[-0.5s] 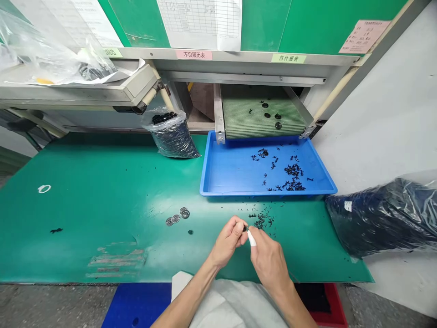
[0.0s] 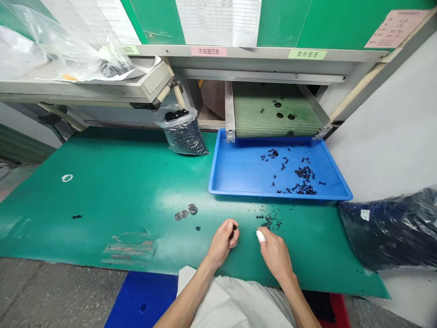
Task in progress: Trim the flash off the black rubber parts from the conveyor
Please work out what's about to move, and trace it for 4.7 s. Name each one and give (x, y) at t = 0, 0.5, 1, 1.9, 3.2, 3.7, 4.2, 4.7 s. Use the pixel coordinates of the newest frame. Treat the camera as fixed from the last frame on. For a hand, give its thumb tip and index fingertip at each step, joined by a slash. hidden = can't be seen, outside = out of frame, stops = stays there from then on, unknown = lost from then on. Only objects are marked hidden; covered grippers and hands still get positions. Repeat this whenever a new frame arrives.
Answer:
thin metal trimming knife: (271, 246) (284, 262) (298, 280) (265, 233) (267, 240) (317, 266) hidden hidden
small black rubber cap: (198, 229) (198, 229) (212, 225) (257, 231) (263, 238) (261, 241) (258, 233) (253, 234)
left hand: (233, 220)/(237, 226) (190, 226)/(191, 234) (212, 223)/(213, 224) (256, 226)/(262, 232) (261, 231)/(260, 244) (260, 234)/(255, 247) (259, 233)/(258, 241) (258, 224)/(263, 223)
right hand: (266, 236)/(258, 231) (261, 243)/(253, 239) (263, 245)/(252, 238) (276, 241)/(264, 234) (280, 252)/(265, 243) (278, 249)/(264, 244) (267, 244)/(258, 244) (273, 233)/(265, 226)

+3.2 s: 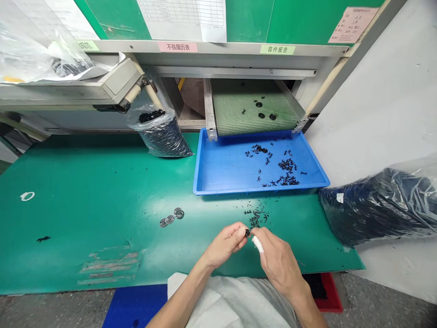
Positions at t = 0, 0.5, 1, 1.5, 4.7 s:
thin metal trimming knife: (253, 234) (299, 252) hidden hidden hidden
left hand: (245, 227)/(245, 239) (245, 230)/(241, 243) (244, 229)/(245, 237) (243, 220)/(248, 218) (268, 139)/(265, 139)
right hand: (265, 244)/(251, 237) (263, 241)/(250, 239) (254, 238)/(245, 240) (259, 226)/(251, 221) (279, 224)/(274, 219)

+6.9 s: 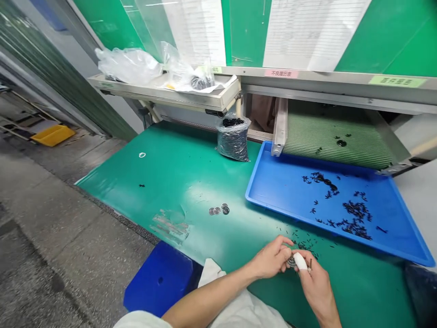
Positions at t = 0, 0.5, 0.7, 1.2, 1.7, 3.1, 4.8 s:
round black rubber disc: (224, 207) (224, 207) (224, 207) (224, 207) (224, 207) (237, 210) hidden
round black rubber disc: (226, 210) (226, 210) (226, 210) (233, 219) (251, 237) hidden hidden
left hand: (292, 249)/(294, 249) (210, 218)/(211, 216) (203, 221)/(204, 218) (227, 217)/(231, 219) (248, 233)/(248, 242) (228, 222)/(233, 222) unknown
right hand: (301, 263)/(293, 255) (262, 234)/(258, 230) (232, 217)/(229, 210) (238, 219)/(234, 222) (255, 244)/(249, 237) (235, 214)/(233, 215) unknown

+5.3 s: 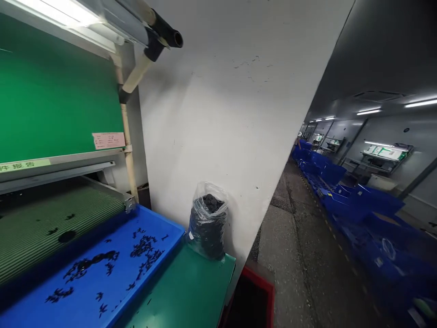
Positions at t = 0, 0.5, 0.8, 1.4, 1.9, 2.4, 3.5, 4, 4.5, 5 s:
black rubber disc with flash: hidden hidden hidden hidden hidden hidden (100, 253) outside outside outside

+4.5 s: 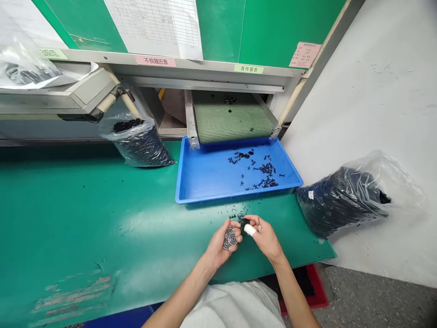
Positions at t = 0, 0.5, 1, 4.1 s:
handful of black rubber discs: (230, 239) (237, 240) (232, 234) (215, 226)
left hand: (231, 218)/(237, 226) (239, 221)/(244, 229) (238, 219)/(239, 221) (215, 210)/(222, 215)
right hand: (248, 228)/(243, 219) (249, 232)/(243, 226) (251, 224)/(243, 217) (242, 155)/(246, 153)

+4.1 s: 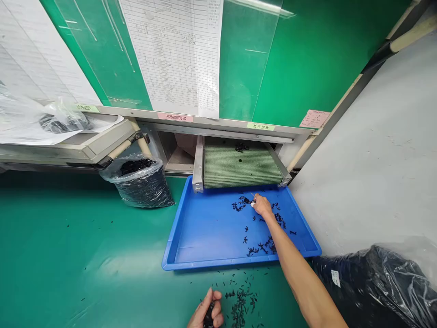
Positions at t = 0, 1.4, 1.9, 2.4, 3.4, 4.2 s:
handful of black rubber discs: (209, 316) outside (217, 327) (221, 319) outside outside
left hand: (212, 288)/(220, 294) (222, 310)/(223, 309) unknown
right hand: (250, 202)/(253, 200) (273, 266)/(263, 262) (243, 200)/(246, 198) (258, 217)/(251, 215) (254, 315)/(246, 306) (296, 327)/(288, 314)

